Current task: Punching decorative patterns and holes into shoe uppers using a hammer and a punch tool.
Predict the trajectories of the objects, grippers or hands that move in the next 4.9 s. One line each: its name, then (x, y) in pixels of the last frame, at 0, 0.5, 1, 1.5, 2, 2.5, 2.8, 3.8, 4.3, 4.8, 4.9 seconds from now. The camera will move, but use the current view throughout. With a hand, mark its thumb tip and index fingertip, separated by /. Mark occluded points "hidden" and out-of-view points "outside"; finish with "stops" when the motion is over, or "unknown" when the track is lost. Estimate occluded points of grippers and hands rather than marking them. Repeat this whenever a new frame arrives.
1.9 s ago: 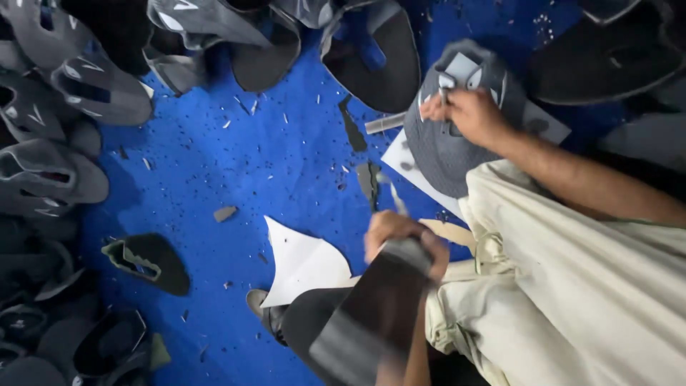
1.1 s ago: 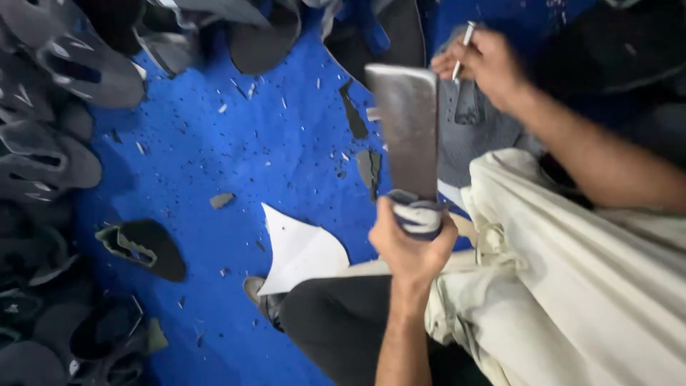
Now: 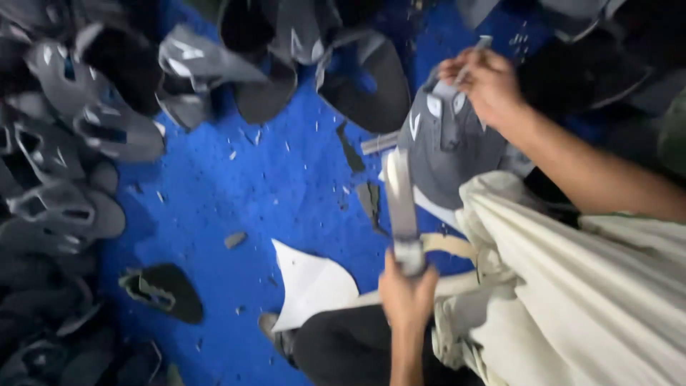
flat metal hammer bar with wrapped handle: (404, 220) (417, 276) (417, 276) (417, 276) (417, 276) (417, 276) (417, 276) (290, 328) (419, 207) (400, 302) (452, 180)
thin metal hole punch: (472, 60) (518, 67) (491, 105) (457, 134) (474, 164) (485, 185) (490, 195) (463, 133) (473, 96) (462, 133) (461, 132)
gray shoe upper with black lining: (452, 139) (452, 111) hidden hidden hidden hidden hidden hidden hidden hidden hidden
gray shoe upper with black lining: (364, 80) (364, 80) (364, 80) (418, 130) (444, 113) (455, 142) (457, 143) (451, 138) stops
left hand: (433, 262)/(406, 245) (415, 104)/(393, 110) (281, 117)/(261, 114) (409, 192)/(418, 164) (408, 130)/(408, 103) (441, 195)/(459, 167) (459, 222)/(464, 194) (411, 307)/(408, 307) (449, 249)/(427, 246) (446, 251)/(411, 251) (461, 229)/(439, 221)
right hand: (458, 64)/(453, 68) (491, 83)/(486, 69) (476, 114)/(458, 115) (443, 159)/(435, 93) (462, 109)/(449, 81) (508, 172)/(479, 148) (499, 190)/(477, 170) (461, 139)/(444, 131) (462, 126)/(458, 128) (459, 133)/(454, 133) (467, 140)/(447, 132)

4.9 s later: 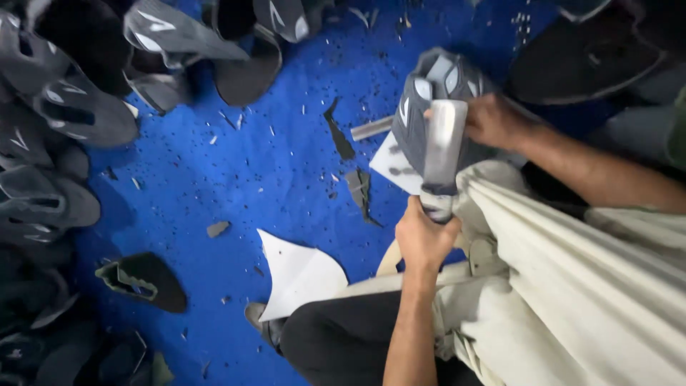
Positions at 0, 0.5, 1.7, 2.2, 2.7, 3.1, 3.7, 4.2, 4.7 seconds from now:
flat metal hammer bar with wrapped handle: (442, 166) (429, 169) (421, 163) (343, 365) (377, 201) (419, 167) (400, 172) (405, 165) (415, 130)
thin metal hole punch: (449, 113) (443, 109) (460, 50) (418, 99) (421, 85) (425, 85) (431, 85) (429, 68) (465, 52)
left hand: (451, 215)/(428, 207) (435, 209)/(413, 207) (445, 205)/(421, 195) (420, 284)/(376, 287) (422, 238)/(393, 235) (433, 214)/(409, 203) (430, 212)/(406, 207) (431, 204)/(408, 201) (428, 186)/(402, 182)
right hand: (455, 121)/(434, 113) (441, 108)/(424, 102) (449, 50)/(449, 58) (410, 104)/(405, 110) (416, 88)/(413, 94) (435, 124)/(420, 116) (421, 81)/(419, 90) (420, 69)/(419, 76) (429, 79)/(420, 65)

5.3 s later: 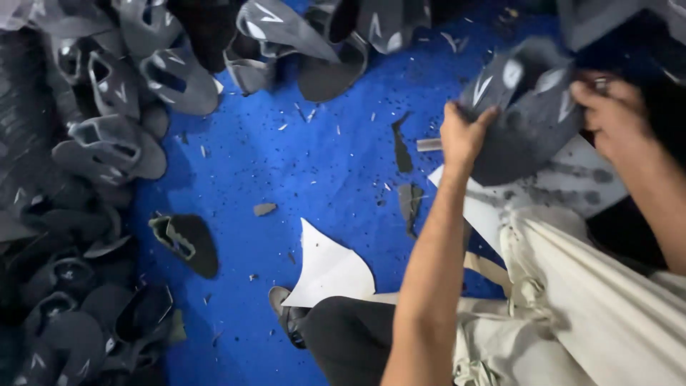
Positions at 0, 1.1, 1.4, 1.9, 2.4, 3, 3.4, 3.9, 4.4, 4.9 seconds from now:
thin metal hole punch: (600, 84) (504, 218) (505, 214) (503, 208) (503, 210) (573, 88) (561, 182) (577, 161) (592, 144) (537, 134)
gray shoe upper with black lining: (284, 29) (276, 42) (369, 136) (392, 223) (450, 257) (552, 99) (531, 151) (526, 149) (531, 140) (531, 140)
gray shoe upper with black lining: (332, 68) (332, 68) (388, 89) (386, 97) stops
gray shoe upper with black lining: (250, 66) (248, 77) (322, 148) (337, 216) (337, 195) stops
left hand: (491, 113)/(460, 110) (282, 64)/(281, 68) (356, 164)/(354, 155) (399, 258)/(386, 230) (450, 242)/(440, 234) (481, 133)/(508, 84) (485, 198)/(513, 173) (499, 234)/(511, 205) (455, 162)/(434, 146) (454, 255)/(432, 227)
right hand: (569, 95)/(571, 93) (490, 225)/(485, 229) (489, 220)/(485, 226) (491, 213)/(480, 220) (496, 236)/(477, 185) (558, 110)/(540, 62) (575, 185)/(545, 150) (551, 217)/(526, 180) (604, 155)/(592, 135) (530, 138)/(524, 139)

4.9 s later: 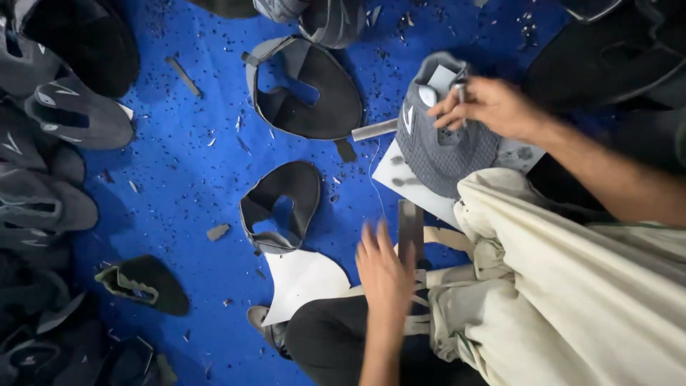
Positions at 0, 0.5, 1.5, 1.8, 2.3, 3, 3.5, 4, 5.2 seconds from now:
flat metal hammer bar with wrapped handle: (413, 268) (401, 256) (359, 356) (426, 176) (423, 169) (373, 176) (423, 181) (345, 379) (415, 169)
thin metal hole punch: (462, 103) (445, 109) (447, 102) (456, 101) (456, 83) (455, 57) (479, 48) (430, 112) (428, 98)
left hand: (408, 243)/(381, 221) (424, 298)/(384, 270) (431, 268)/(378, 263) (455, 221)/(426, 211) (452, 214)/(425, 209) (435, 219)/(407, 218) (446, 226)/(423, 216) (403, 325)/(362, 315) (429, 207)/(408, 203)
right hand: (456, 109)/(451, 110) (449, 119)/(444, 120) (446, 108)/(440, 114) (455, 106)/(446, 104) (445, 106)/(439, 106) (448, 54)/(446, 61) (469, 47)/(460, 58) (426, 114)/(420, 122) (431, 118)/(421, 113)

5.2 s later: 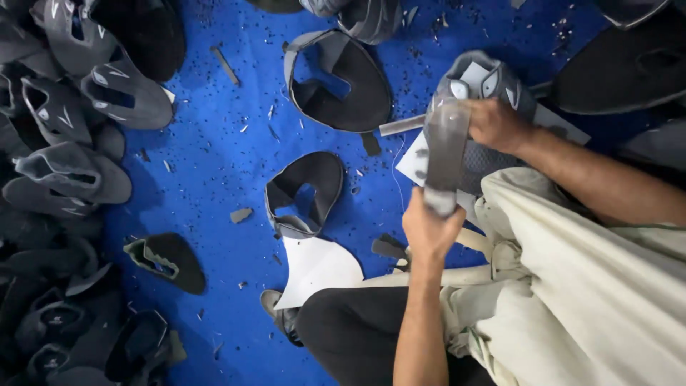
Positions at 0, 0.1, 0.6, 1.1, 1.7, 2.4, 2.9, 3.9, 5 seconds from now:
flat metal hammer bar with wrapped handle: (445, 161) (431, 165) (442, 163) (443, 137) (428, 277) (428, 277) (428, 277) (428, 277) (451, 244)
thin metal hole punch: (458, 97) (458, 96) (460, 87) (494, 73) (532, 56) (520, 76) (462, 162) (539, 61) (495, 93)
gray shoe upper with black lining: (480, 129) (480, 129) (480, 129) (480, 129) (481, 114) hidden hidden hidden hidden
gray shoe upper with black lining: (338, 83) (338, 83) (338, 83) (338, 83) (338, 83) (328, 82) (432, 203) (490, 81) (503, 111)
left hand: (452, 204)/(431, 198) (457, 210)/(435, 202) (458, 204)/(436, 196) (452, 193)/(425, 180) (452, 102)/(425, 105) (344, 118)/(332, 111) (388, 192)/(352, 184) (436, 124)/(453, 100) (462, 274)/(430, 235)
right hand: (459, 116)/(449, 111) (455, 109)/(448, 106) (455, 95)/(448, 92) (453, 85)/(442, 82) (531, 61)/(521, 57) (507, 91)/(499, 88) (452, 178)/(448, 162) (565, 64)/(512, 36) (487, 97)/(481, 98)

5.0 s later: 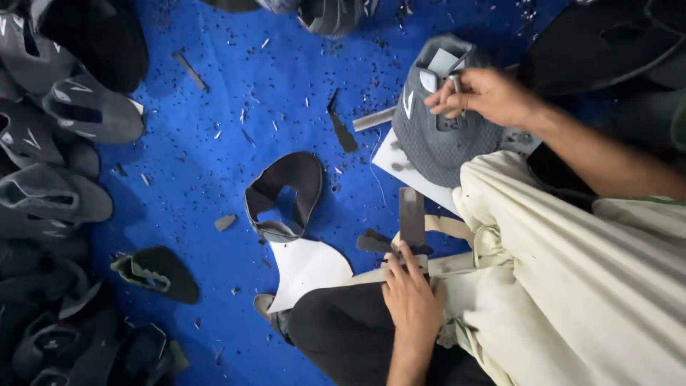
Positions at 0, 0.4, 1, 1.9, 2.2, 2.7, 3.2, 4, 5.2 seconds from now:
flat metal hammer bar with wrapped handle: (413, 252) (408, 248) (426, 174) (374, 179) (419, 194) (411, 286) (348, 207) (333, 222) (299, 278)
thin metal hole punch: (458, 92) (449, 107) (476, 79) (460, 82) (458, 115) (458, 88) (464, 70) (433, 101) (430, 76)
left hand: (439, 273)/(405, 236) (436, 292)/(397, 250) (452, 232)/(427, 224) (439, 237)/(408, 235) (454, 213)/(434, 205) (450, 222)/(435, 215) (447, 237)/(409, 237) (419, 270)/(382, 257) (426, 224)/(396, 222)
right hand: (450, 97)/(445, 98) (448, 116)/(442, 114) (467, 81)/(464, 88) (453, 81)/(445, 87) (451, 119)/(440, 114) (453, 94)/(443, 91) (460, 59)/(457, 66) (425, 102)/(420, 109) (423, 71)/(420, 78)

